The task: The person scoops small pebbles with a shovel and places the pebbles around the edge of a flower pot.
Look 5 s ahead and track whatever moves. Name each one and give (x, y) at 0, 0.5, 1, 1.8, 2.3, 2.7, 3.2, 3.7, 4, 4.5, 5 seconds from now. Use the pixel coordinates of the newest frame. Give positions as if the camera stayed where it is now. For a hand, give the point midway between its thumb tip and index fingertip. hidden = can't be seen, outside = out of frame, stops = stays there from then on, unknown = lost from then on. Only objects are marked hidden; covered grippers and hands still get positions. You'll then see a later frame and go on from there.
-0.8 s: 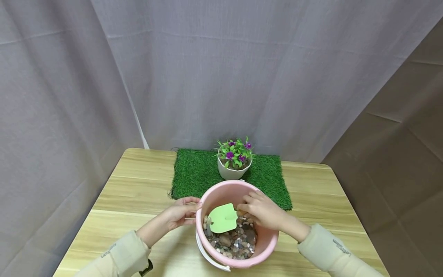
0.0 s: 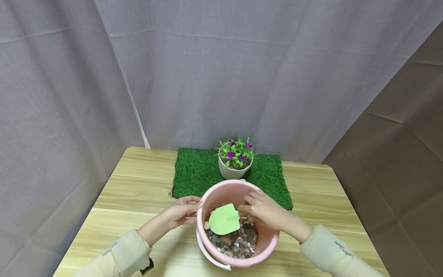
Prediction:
green garden shovel with wooden handle: (227, 219) (227, 221) (226, 220) (232, 202) (230, 221) (226, 227) (225, 227) (227, 215) (229, 209) (237, 198) (253, 177)
small scoop of tan pebbles: hidden hidden hidden hidden hidden hidden (208, 235) (206, 222) (208, 213) (217, 203) (235, 176)
right hand: (250, 211) (248, 216) (250, 213) (260, 199) (252, 212) (249, 221) (247, 219) (252, 209) (255, 203) (264, 196) (280, 178)

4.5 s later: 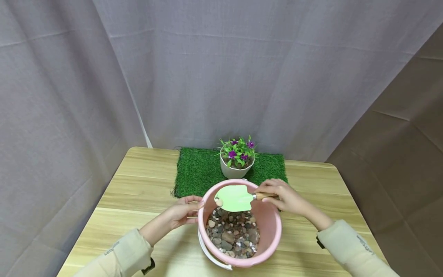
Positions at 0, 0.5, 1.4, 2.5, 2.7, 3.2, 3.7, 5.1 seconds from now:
green garden shovel with wooden handle: (238, 198) (254, 177) (269, 167) (267, 159) (266, 162) (247, 189) (236, 218) (226, 216)
small scoop of tan pebbles: (219, 202) (236, 176) (254, 164) hidden hidden hidden hidden hidden
right hand: (265, 196) (281, 177) (292, 170) (289, 162) (289, 163) (274, 187) (255, 211) (246, 202)

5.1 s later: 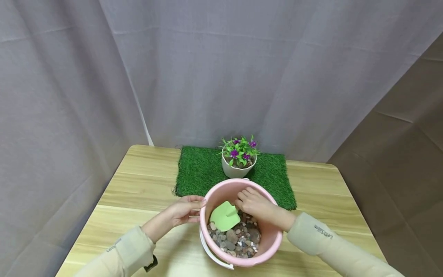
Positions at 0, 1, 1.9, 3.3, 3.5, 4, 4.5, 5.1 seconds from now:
green garden shovel with wooden handle: (227, 215) (230, 225) (242, 191) (269, 170) (267, 168) (260, 164) (254, 161) (257, 158)
small scoop of mixed pebbles: hidden (218, 234) (228, 194) (257, 166) (255, 165) (249, 163) hidden hidden
right hand: (247, 202) (253, 212) (267, 187) (292, 173) (289, 171) (286, 168) (278, 163) (277, 158)

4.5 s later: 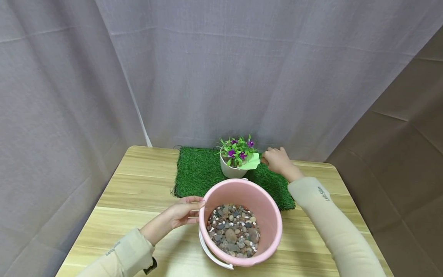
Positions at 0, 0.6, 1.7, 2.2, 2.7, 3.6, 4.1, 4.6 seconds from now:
green garden shovel with wooden handle: (252, 161) (255, 157) (262, 162) (241, 187) (241, 198) (243, 216) (243, 216) (230, 222)
right hand: (275, 162) (274, 157) (287, 162) (266, 184) (260, 189) (259, 204) (259, 204) (250, 213)

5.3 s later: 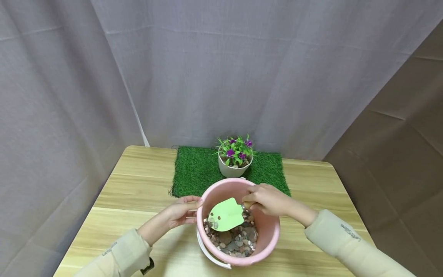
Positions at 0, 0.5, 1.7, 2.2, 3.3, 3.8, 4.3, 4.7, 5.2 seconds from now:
green garden shovel with wooden handle: (229, 213) (233, 210) (226, 228) (230, 210) (263, 172) (269, 166) (272, 152) (270, 149) (263, 149)
small scoop of mixed pebbles: (215, 222) (220, 216) (213, 236) (214, 217) (248, 170) (255, 163) (260, 147) (259, 146) hidden
right hand: (253, 205) (257, 203) (249, 219) (255, 203) (287, 173) (292, 168) (293, 157) (290, 154) (284, 152)

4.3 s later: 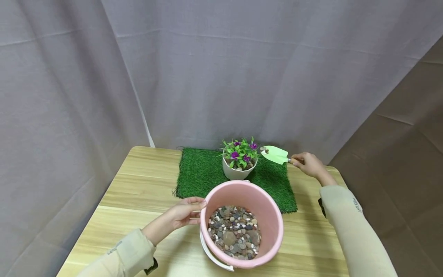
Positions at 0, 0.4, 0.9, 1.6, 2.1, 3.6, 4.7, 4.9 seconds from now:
green garden shovel with wooden handle: (276, 155) (274, 152) (268, 152) (265, 147) (272, 143) (241, 199) (229, 226) (228, 226)
right hand: (297, 160) (295, 157) (288, 156) (285, 149) (295, 148) (267, 194) (254, 219) (252, 220)

